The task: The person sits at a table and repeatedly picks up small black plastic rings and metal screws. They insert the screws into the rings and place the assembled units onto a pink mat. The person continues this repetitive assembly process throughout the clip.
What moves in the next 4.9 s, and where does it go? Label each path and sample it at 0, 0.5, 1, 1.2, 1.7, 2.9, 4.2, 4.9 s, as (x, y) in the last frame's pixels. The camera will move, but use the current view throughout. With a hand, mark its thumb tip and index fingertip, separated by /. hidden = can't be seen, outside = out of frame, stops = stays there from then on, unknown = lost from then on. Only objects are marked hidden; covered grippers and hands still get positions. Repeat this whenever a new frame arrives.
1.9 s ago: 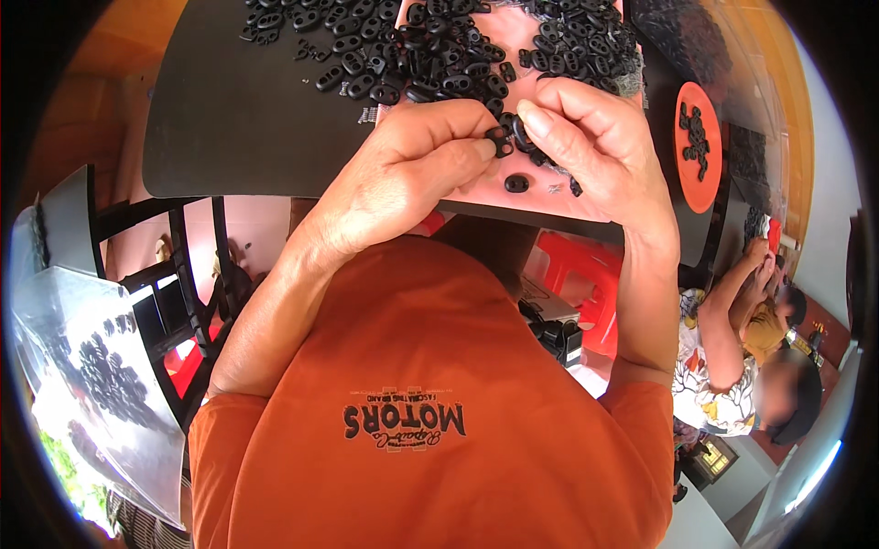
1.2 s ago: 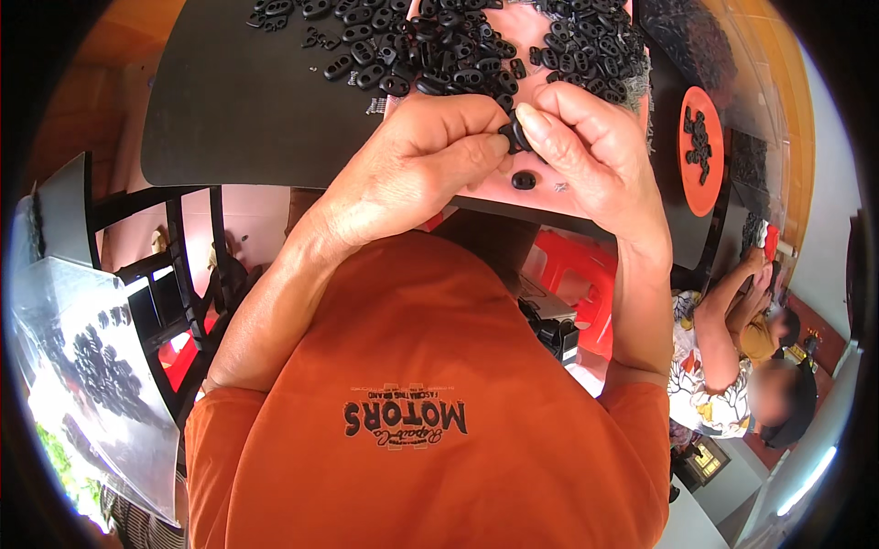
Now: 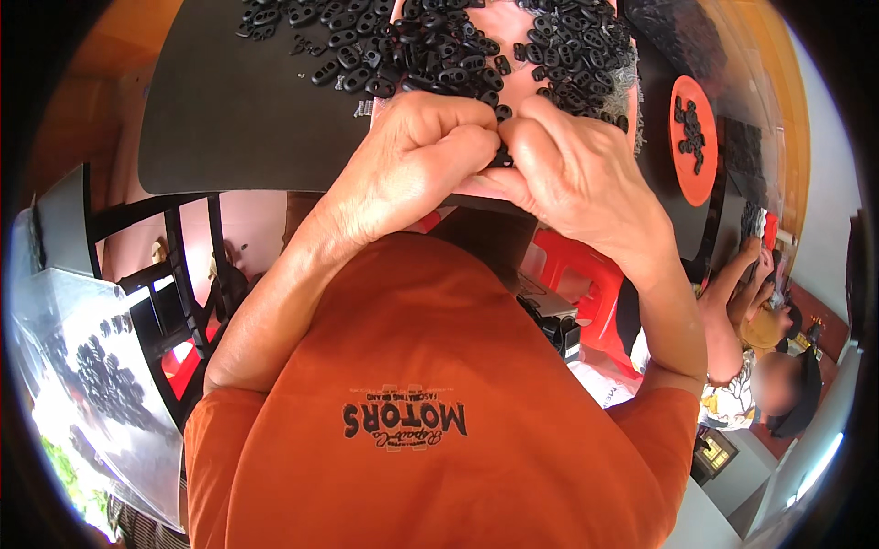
left hand: (475, 139)/(461, 172) (473, 144)/(447, 176) (483, 147)/(464, 182) (476, 143)/(471, 175) (485, 155)/(460, 189) (490, 155)/(463, 184) (489, 141)/(472, 175) (460, 126)/(465, 144)
right hand: (478, 174)/(531, 151) (472, 177)/(518, 158) (485, 200)/(520, 135) (479, 195)/(519, 133) (653, 136)/(645, 141) (657, 537)/outside (533, 80)/(521, 83) (483, 151)/(499, 164)

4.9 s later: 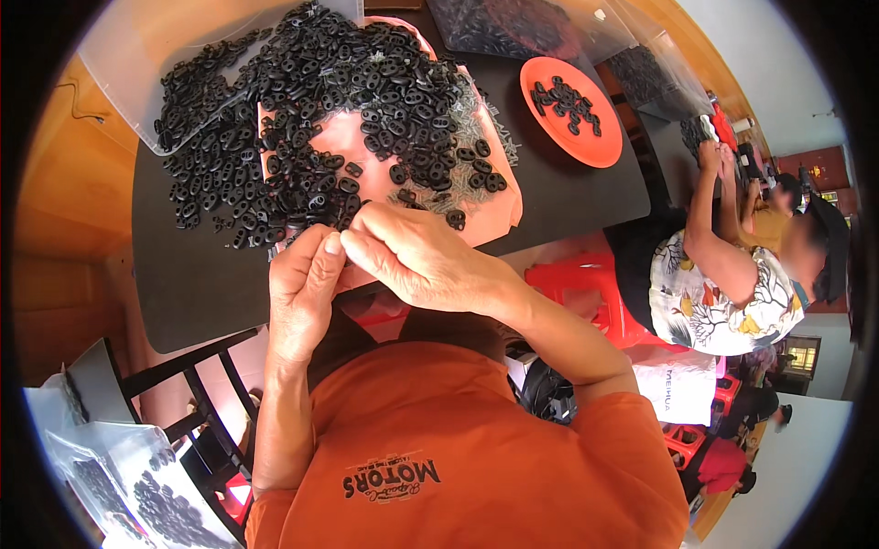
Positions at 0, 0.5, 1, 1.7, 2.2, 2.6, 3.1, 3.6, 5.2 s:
black plastic ring insert: hidden (366, 253) (374, 246) (373, 247) (354, 238) (348, 233) (344, 234) (349, 235) (371, 245)
left hand: (331, 236)/(352, 244) (363, 259)/(371, 262) (361, 256)/(359, 266) (361, 260)/(354, 268) (347, 243)/(354, 254) (339, 240)/(349, 234) (340, 240)/(344, 252) (342, 236)/(351, 251) (355, 252)/(358, 265)
right hand: (350, 246)/(375, 247) (367, 252)/(391, 245) (382, 179)/(380, 171) (387, 165)/(378, 154) (391, 184)/(382, 172) (353, 211)/(356, 212) (340, 223)/(351, 220) (359, 209)/(363, 207) (346, 157)/(328, 138)

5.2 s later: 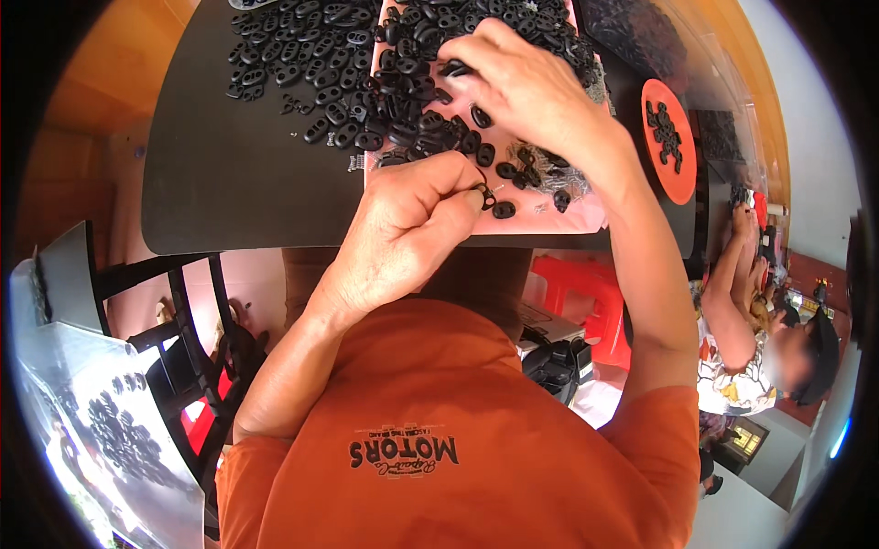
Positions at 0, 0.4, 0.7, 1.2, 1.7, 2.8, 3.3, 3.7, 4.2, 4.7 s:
black plastic ring insert: (485, 196) (485, 205) (485, 206) (484, 208) (494, 198) (495, 192) (467, 197) (457, 208) (468, 204) (470, 204)
small metal spring: hidden hidden hidden hidden hidden (509, 188) (479, 188) (469, 198) (480, 194) (485, 197)
black oval cord-lock shell: hidden hidden hidden hidden hidden (472, 144) (485, 168) (487, 181) (492, 183) (496, 184)
left hand: (464, 198)/(460, 213) (466, 208)/(460, 216) (464, 210)/(462, 216) (463, 210)/(462, 214) (473, 200)/(469, 210) (480, 200)/(485, 197) (454, 196)/(452, 217) (441, 200)/(428, 229) (445, 206)/(450, 220) (451, 211)/(450, 222)
right hand: (465, 88)/(454, 61) (511, 87)/(493, 61) (520, 81)/(512, 67) (513, 67)/(499, 53) (510, 70)/(496, 58) (485, 144)/(467, 130) (494, 162)/(489, 176) (500, 165)/(483, 180) (503, 173)/(496, 190) (504, 176)/(506, 192)

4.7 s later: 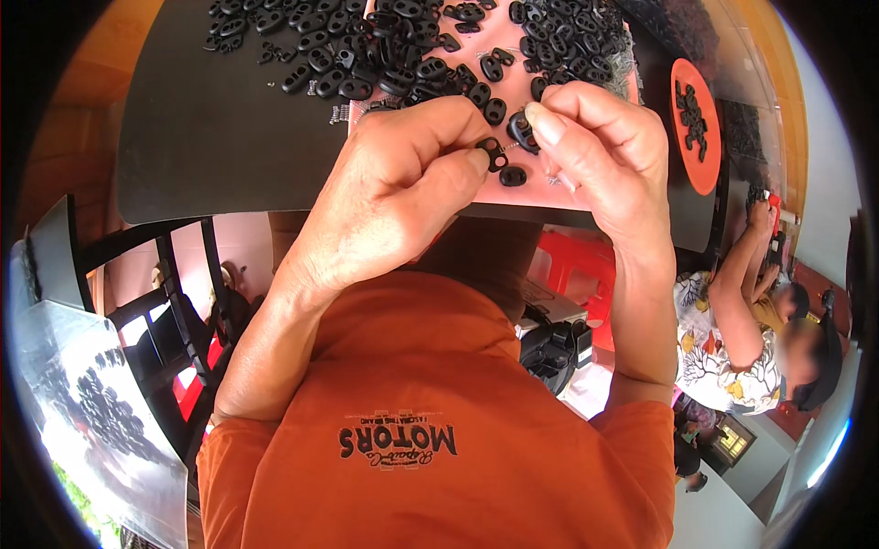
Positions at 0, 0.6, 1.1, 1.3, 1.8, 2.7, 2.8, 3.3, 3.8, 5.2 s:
black oval cord-lock shell: (523, 132) (510, 138) (503, 137) (505, 137) (500, 166) (493, 181) (484, 180) (493, 177) (494, 176) hidden
left hand: (469, 160)/(467, 174) (474, 158)/(466, 174) (472, 150)/(472, 174) (472, 143)/(479, 173) (475, 148)/(462, 189) (465, 165)/(446, 201) (458, 164)/(439, 204) (467, 158)/(444, 201) (473, 151)/(465, 192) (473, 176)/(450, 209)
right hand: (534, 122)/(534, 142) (516, 125)/(522, 151) (497, 141)/(518, 129) (464, 176)/(507, 119) (485, 202)/(502, 143) (463, 211)/(516, 176) (459, 208)/(511, 177) (485, 192)/(513, 165) (482, 198)/(514, 165) (511, 100)/(497, 76)

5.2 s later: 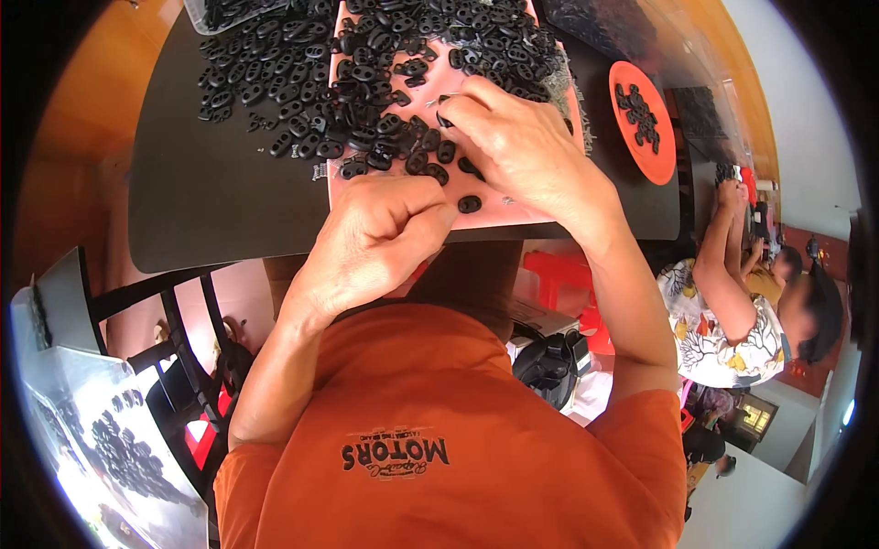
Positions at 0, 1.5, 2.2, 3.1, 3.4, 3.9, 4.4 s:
black plastic ring insert: (445, 113) (431, 165) (444, 248) (461, 214) (458, 213) (451, 201) (451, 205)
left hand: (440, 208)/(425, 238) (417, 164)/(427, 203) (438, 262)/(439, 272) (440, 219)/(465, 203) (442, 213)/(431, 235) (436, 208)/(443, 223) (438, 210)/(451, 220)
right hand: (467, 137)/(451, 118) (447, 180)/(449, 172) (450, 242)/(481, 245) (473, 81)/(477, 72) (461, 82)/(462, 70) (473, 172)/(509, 191) (462, 189)/(501, 210)

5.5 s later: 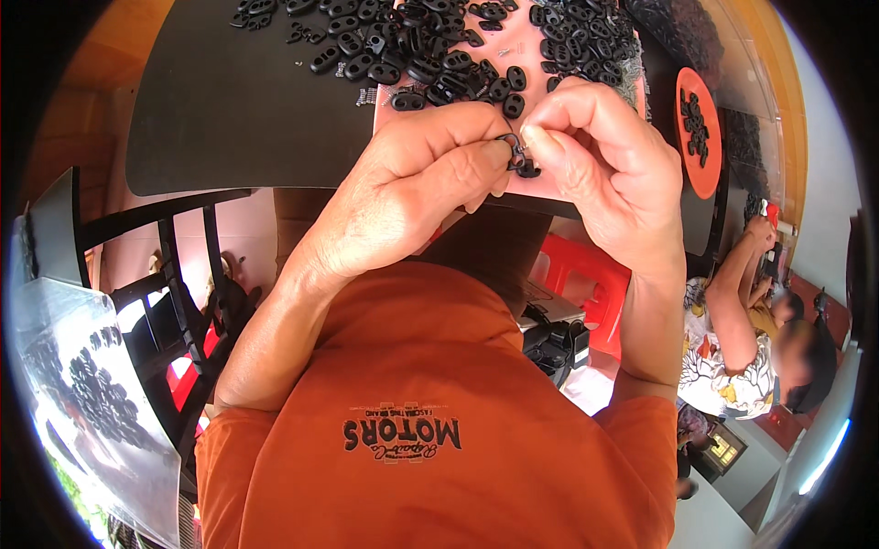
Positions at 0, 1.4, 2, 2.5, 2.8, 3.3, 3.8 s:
black plastic ring insert: (512, 150) (524, 163) (521, 156) (518, 153) (517, 157) stops
small metal spring: (523, 148) (538, 163) (536, 155) (534, 149) (533, 155) (537, 162) (534, 163)
black oval cord-lock shell: hidden (529, 62) (533, 66) (566, 147) (565, 152) (557, 155) (586, 94)
left hand: (496, 155)/(507, 166) (508, 167)/(498, 185) (506, 153)/(488, 183) (500, 146)/(493, 180) (502, 152)/(499, 182) (512, 158)/(504, 183) (506, 161)/(497, 190)
right hand: (534, 136)/(532, 132) (542, 85)/(539, 64) (541, 74)/(534, 59) (561, 120)/(569, 158) (555, 113)/(563, 161) (547, 110)/(556, 163) (584, 53)/(575, 74)

